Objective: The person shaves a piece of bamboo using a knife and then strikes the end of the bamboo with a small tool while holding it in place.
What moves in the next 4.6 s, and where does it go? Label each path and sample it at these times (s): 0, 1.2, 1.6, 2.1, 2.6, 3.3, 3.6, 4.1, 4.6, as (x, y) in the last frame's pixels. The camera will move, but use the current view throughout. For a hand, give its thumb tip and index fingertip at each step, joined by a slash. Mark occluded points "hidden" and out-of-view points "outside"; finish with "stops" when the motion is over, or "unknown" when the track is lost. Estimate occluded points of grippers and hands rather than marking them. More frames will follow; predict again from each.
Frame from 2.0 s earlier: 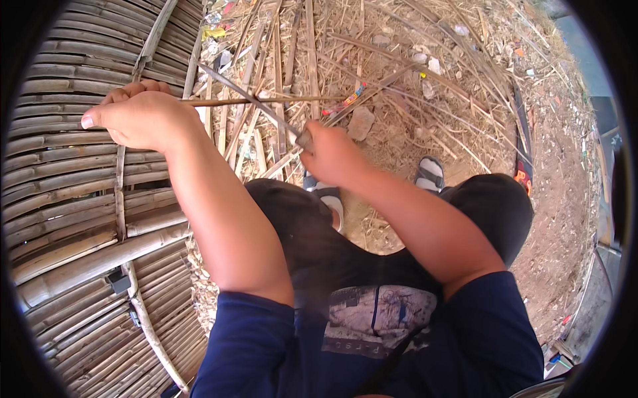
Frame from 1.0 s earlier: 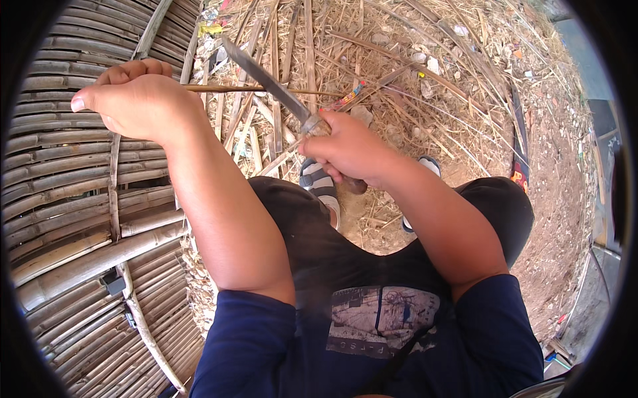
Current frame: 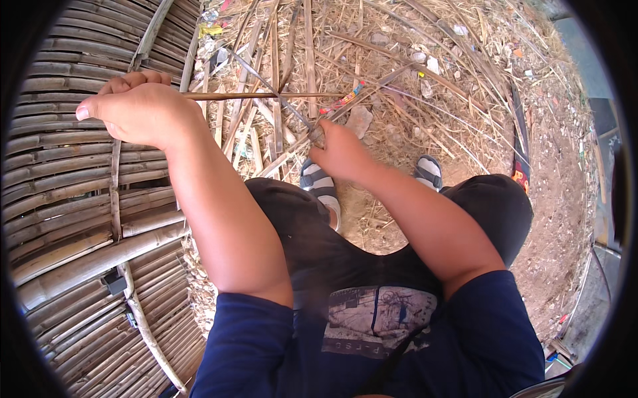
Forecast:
long steel knife: (279, 98) (277, 98) (256, 83) (280, 91) (297, 97) (303, 91) (336, 124) (341, 133) (271, 89)
thin brown bamboo strip: (237, 96) (237, 94) (236, 93) (231, 96) (236, 92) (228, 94) (232, 93) (224, 96) (222, 95)
left hand: (77, 124)/(129, 100) (81, 123)/(132, 100) (78, 124)/(132, 97) (71, 134)/(124, 100) (78, 112)/(126, 82) (74, 121)/(124, 82) (76, 111)/(123, 80) (75, 126)/(117, 96) (81, 114)/(118, 93)
right hand: (312, 151)/(319, 137) (318, 146)/(324, 132) (302, 146)/(307, 127) (307, 146)/(312, 131) (323, 145)/(327, 130) (320, 139)/(324, 129) (343, 155)/(349, 143) (334, 165)/(340, 167) (301, 149)/(309, 130)

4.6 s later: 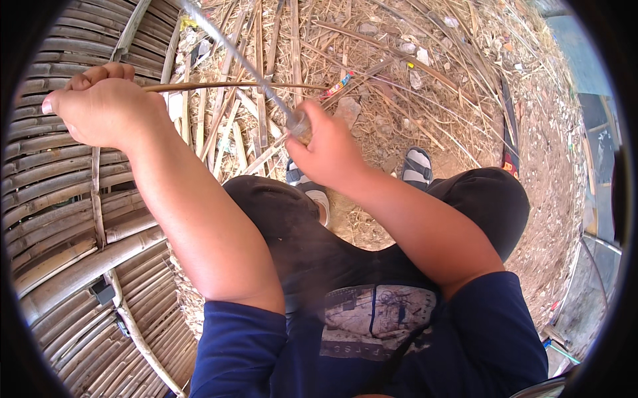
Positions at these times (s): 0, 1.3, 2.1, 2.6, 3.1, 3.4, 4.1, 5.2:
long steel knife: (257, 78) (292, 100) (286, 90) (249, 90) (288, 81) (257, 96) (301, 101) (218, 99)
thin brown bamboo strip: (204, 85) (215, 87) (213, 85) (218, 81) (212, 80) (210, 92) (214, 88) (219, 81)
left hand: (52, 115)/(90, 87) (51, 120)/(90, 89) (41, 115)/(89, 88) (47, 108)/(90, 83) (50, 90)/(88, 80) (39, 103)/(94, 76) (41, 115)/(89, 86) (34, 105)/(92, 74)
right hand: (290, 142)/(299, 122) (309, 145)/(316, 129) (311, 138)/(319, 124) (291, 139)/(297, 120) (305, 128)/(311, 115) (286, 135)/(293, 117) (320, 142)/(328, 131) (273, 147)/(277, 130)

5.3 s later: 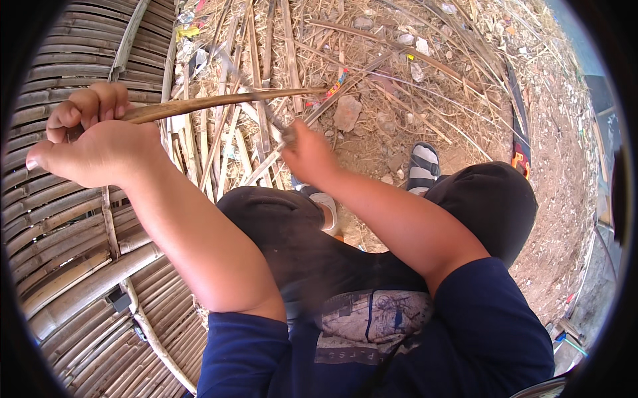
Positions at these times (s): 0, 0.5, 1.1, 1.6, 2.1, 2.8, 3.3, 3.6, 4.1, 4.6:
long steel knife: (257, 102) (244, 108) (263, 105) (222, 108) (221, 101) (230, 103) (283, 97) (289, 105) (225, 106) (262, 97)
left hand: (30, 157)/(80, 122) (37, 171)/(76, 122) (53, 176)/(80, 132) (41, 178)/(72, 133) (40, 163)/(75, 122) (46, 142)/(74, 122) (43, 135)/(77, 110) (43, 140)/(72, 117) (51, 139)/(74, 130) (52, 137)/(74, 125)
right hand: (285, 149)/(290, 134) (281, 157)/(286, 139) (294, 148)/(299, 132) (276, 151)/(278, 133) (267, 149)/(269, 132) (269, 150)/(273, 135) (301, 143)/(306, 128) (304, 148)/(310, 137) (276, 151)/(278, 135) (292, 147)/(295, 130)

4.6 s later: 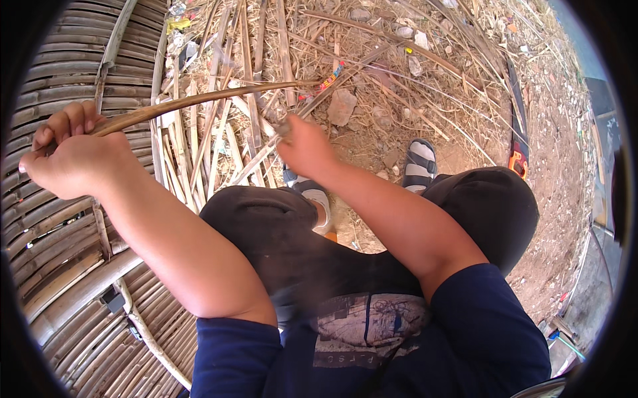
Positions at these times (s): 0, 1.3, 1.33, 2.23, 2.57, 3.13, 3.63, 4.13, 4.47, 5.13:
long steel knife: (251, 92) (282, 94) (274, 96) (250, 103) (316, 112) (331, 122) (314, 116) (220, 95) (303, 96) (250, 79)
thin brown bamboo strip: (184, 102) (183, 103) (184, 103) (186, 107) (182, 112) (187, 109) (183, 111) (175, 107) (165, 111) (158, 107)
left hand: (32, 151)/(52, 137) (31, 172)/(54, 135) (32, 173)/(54, 137) (40, 178)/(58, 150) (44, 181)/(63, 149) (45, 181)/(65, 147) (46, 176)/(64, 151) (26, 173)/(56, 132) (23, 182)/(57, 137) unknown
right hand: (283, 144)/(285, 126) (297, 141)/(304, 129) (290, 141)/(297, 128) (293, 143)/(297, 128) (331, 143)/(341, 134) (331, 144)/(341, 134) (324, 145)/(333, 134) (263, 145)/(265, 127) (311, 138)/(318, 126) (274, 134)/(279, 116)

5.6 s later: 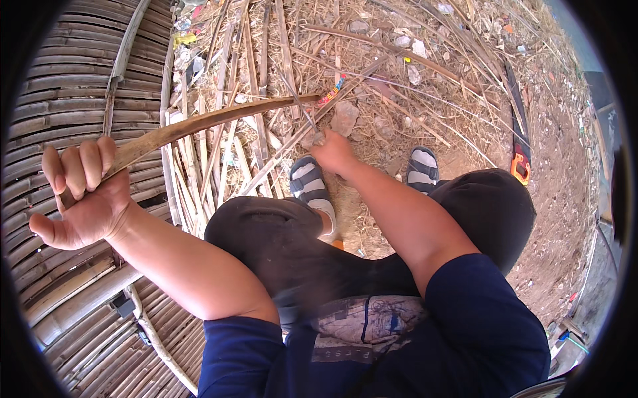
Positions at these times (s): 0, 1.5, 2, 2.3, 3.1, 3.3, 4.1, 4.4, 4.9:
long steel knife: (301, 105) (273, 97) (320, 117) (254, 109) (316, 132) (315, 129) (295, 123) (324, 134) (310, 133)
thin brown bamboo strip: (182, 128) (182, 116) (182, 126) (183, 123) (177, 156) (175, 155) (190, 158) stops
left hand: (35, 227)/(58, 183) (33, 174)/(65, 162) (44, 228)/(66, 191) (40, 209)/(63, 181) (38, 226)/(53, 218) (37, 227)/(52, 214) (58, 218)/(69, 219) stops
right hand: (310, 147)/(317, 136) (298, 141)/(302, 130) (324, 144)/(331, 136) (298, 148)/(300, 136) (331, 164)/(337, 154) (325, 160)/(333, 153) (319, 158)/(326, 147) (330, 160)/(338, 151) (327, 163)/(334, 153)

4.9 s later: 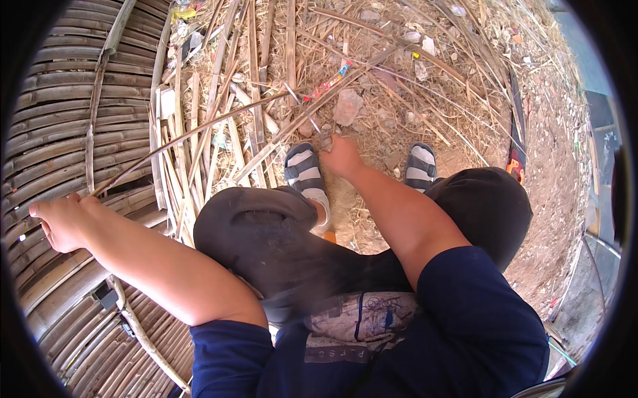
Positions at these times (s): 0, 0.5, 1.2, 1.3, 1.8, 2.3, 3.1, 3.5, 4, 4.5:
long steel knife: (310, 118) (337, 85) (484, 67) (474, 68) (482, 63) (483, 61) (449, 51) (446, 51) (437, 55) (401, 41)
thin brown bamboo strip: (181, 137) (140, 147) (175, 242) (196, 218) (213, 220) (217, 212) (183, 188) (182, 199) stops
wide pale bamboo slat: (238, 154) (238, 154) (238, 154) (238, 154) (238, 154) (238, 154) (238, 154) (238, 154) (234, 222) (156, 275)
right hand: (326, 151)/(333, 142) (345, 124)/(350, 122) (495, 123)/(499, 120) (493, 128)/(496, 124) (496, 122)/(500, 119) (500, 121)/(504, 117) (481, 115)/(488, 111) (483, 120)/(487, 114) (475, 117)/(480, 112) (456, 116)/(460, 107)

